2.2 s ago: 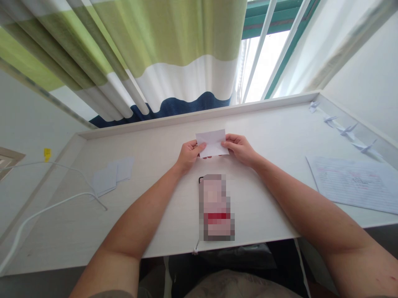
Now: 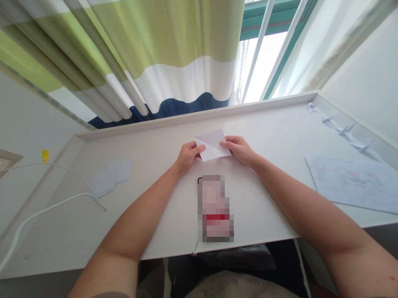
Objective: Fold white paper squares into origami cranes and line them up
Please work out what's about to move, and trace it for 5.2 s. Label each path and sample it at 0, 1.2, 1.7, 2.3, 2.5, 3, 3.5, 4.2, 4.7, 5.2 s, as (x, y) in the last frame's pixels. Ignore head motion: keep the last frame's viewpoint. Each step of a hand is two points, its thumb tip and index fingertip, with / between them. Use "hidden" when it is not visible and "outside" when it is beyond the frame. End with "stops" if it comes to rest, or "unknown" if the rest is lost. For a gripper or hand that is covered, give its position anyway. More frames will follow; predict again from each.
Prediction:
creased white paper square: (212, 145) (212, 147) (212, 148) (212, 147) (212, 148) (213, 149) (213, 152) (214, 155) (214, 158) (215, 159)
left hand: (207, 146)/(207, 148) (208, 149)/(208, 151) (210, 150)/(209, 149) (211, 149)/(211, 146) (211, 149)/(210, 147) (209, 149)/(209, 149) (207, 151)/(208, 148) (212, 152)/(208, 147) (213, 151)/(211, 156) (215, 153)/(213, 154)
right hand: (219, 142)/(224, 148) (218, 146)/(216, 150) (217, 147)/(214, 149) (217, 146)/(214, 147) (217, 146)/(214, 148) (218, 146)/(214, 147) (219, 147)/(216, 148) (215, 146)/(216, 145) (213, 151)/(215, 155) (214, 153)/(216, 158)

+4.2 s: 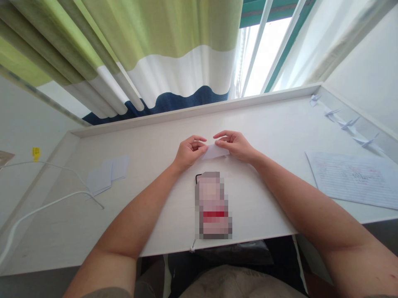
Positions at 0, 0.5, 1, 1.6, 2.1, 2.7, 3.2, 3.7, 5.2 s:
left hand: (210, 148)/(206, 143) (211, 147)/(209, 152) (213, 149)/(211, 151) (212, 148)/(209, 158) (212, 151)/(210, 157) (212, 151)/(204, 162) (210, 151)/(205, 160) (213, 153)/(209, 157) (213, 151)/(210, 154)
right hand: (213, 142)/(214, 141) (211, 147)/(213, 152) (212, 149)/(214, 154) (214, 148)/(214, 151) (213, 149)/(213, 152) (214, 150)/(214, 155) (215, 147)/(217, 153) (213, 150)/(215, 151) (215, 147)/(219, 154)

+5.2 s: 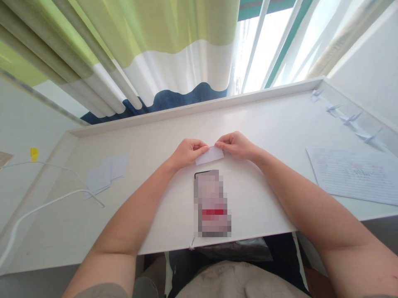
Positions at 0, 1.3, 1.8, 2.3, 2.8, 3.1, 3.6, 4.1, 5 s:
creased white paper square: (210, 155) (213, 150) (207, 145) (205, 145) (208, 147) (208, 141) (209, 138) (209, 142) (211, 141)
left hand: (212, 149)/(209, 153) (209, 144)/(206, 149) (205, 138)/(200, 149) (204, 138)/(200, 149) (206, 140)/(202, 151) (197, 129)/(206, 151) (202, 134)/(209, 142) (207, 152)/(209, 140) (205, 140)/(206, 151)
right hand: (213, 145)/(218, 152) (215, 140)/(214, 146) (218, 146)/(212, 141) (218, 144)/(211, 139) (217, 139)/(214, 142) (218, 130)/(221, 138) (220, 130)/(225, 136) (216, 136)/(222, 145) (214, 139)/(212, 143)

